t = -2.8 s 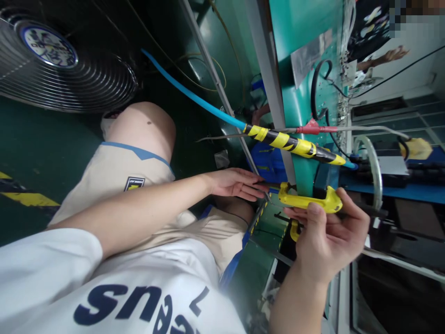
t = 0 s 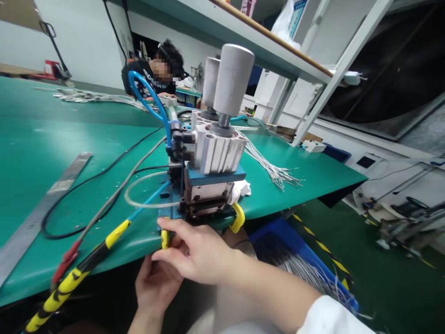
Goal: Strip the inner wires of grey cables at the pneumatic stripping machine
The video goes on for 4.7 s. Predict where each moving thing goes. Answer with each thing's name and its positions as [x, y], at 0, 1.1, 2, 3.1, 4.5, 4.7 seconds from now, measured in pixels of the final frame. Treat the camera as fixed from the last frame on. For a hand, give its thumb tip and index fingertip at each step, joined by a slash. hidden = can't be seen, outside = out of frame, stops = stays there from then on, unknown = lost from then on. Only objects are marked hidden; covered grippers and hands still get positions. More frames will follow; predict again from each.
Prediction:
yellow C-clamp: [165, 238] [177, 242] [182, 243] stops
left hand: [160, 254]/[159, 243] [168, 256]/[169, 254] [159, 254]/[180, 250] [170, 263]/[176, 246] [160, 253]/[180, 251] [170, 248]/[189, 254]
right hand: [148, 260]/[155, 221] [161, 260]/[160, 225] [163, 259]/[165, 226] [161, 261]/[164, 227] [160, 258]/[168, 225] [159, 260]/[168, 226]

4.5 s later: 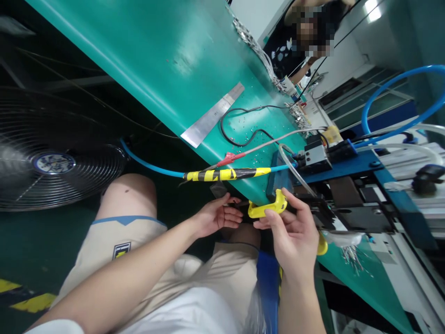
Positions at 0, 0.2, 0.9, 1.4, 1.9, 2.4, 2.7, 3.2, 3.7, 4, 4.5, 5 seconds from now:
yellow C-clamp: [267, 209] [267, 209] [267, 208] [267, 207] [267, 208] [267, 208] [267, 208] [267, 208] [267, 208] [267, 208] [261, 205] [251, 195]
left hand: [232, 194]/[240, 206] [236, 197]/[245, 215] [224, 190]/[237, 200] [238, 221]/[248, 210] [235, 204]/[243, 202] [238, 202]/[244, 203] [229, 197]/[234, 202] [246, 211]/[247, 208] [242, 207]/[241, 198] [244, 207]/[234, 194] [240, 208]/[237, 203] [236, 214]/[237, 199]

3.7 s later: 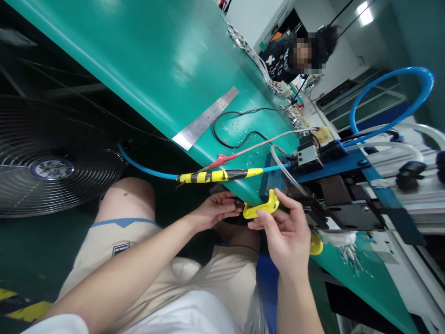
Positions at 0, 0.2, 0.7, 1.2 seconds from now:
yellow C-clamp: [261, 209] [261, 208] [256, 206] [246, 196]

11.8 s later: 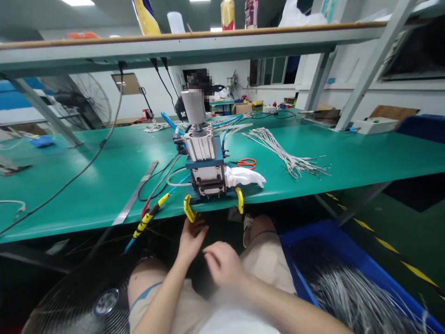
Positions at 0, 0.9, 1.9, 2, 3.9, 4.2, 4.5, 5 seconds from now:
right hand: [209, 250]/[207, 248] [240, 201]/[241, 204] [212, 202]/[207, 209] [209, 199]/[203, 207] [199, 236]/[197, 236] [206, 207]/[202, 211] [196, 212]/[196, 215] [244, 210]/[244, 209]

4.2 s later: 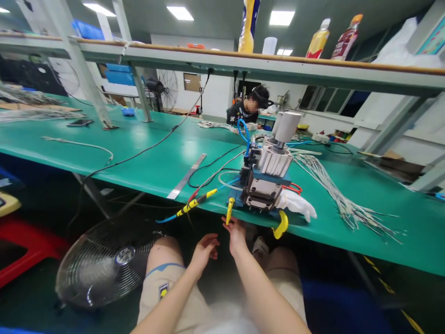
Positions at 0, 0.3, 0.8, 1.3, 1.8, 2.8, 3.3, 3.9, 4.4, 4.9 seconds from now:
yellow C-clamp: [282, 225] [282, 225] [282, 225] [280, 219] [277, 218] [276, 218] [277, 217] [270, 216] [277, 218] [276, 217]
left hand: [218, 238]/[218, 235] [217, 244]/[217, 241] [254, 242]/[254, 235] [272, 231]/[275, 231] [281, 227]/[277, 230] [268, 225]/[276, 227] [278, 229]/[272, 229] [265, 215]/[269, 217] [262, 220]/[267, 228] [265, 217]/[263, 228]
right hand: [239, 211]/[232, 213] [229, 213]/[227, 215] [277, 232]/[276, 231] [274, 220]/[273, 225] [285, 222]/[278, 226] [281, 235]/[276, 234] [283, 235]/[279, 236] [269, 216]/[268, 221] [272, 236]/[272, 227] [270, 232]/[268, 225]

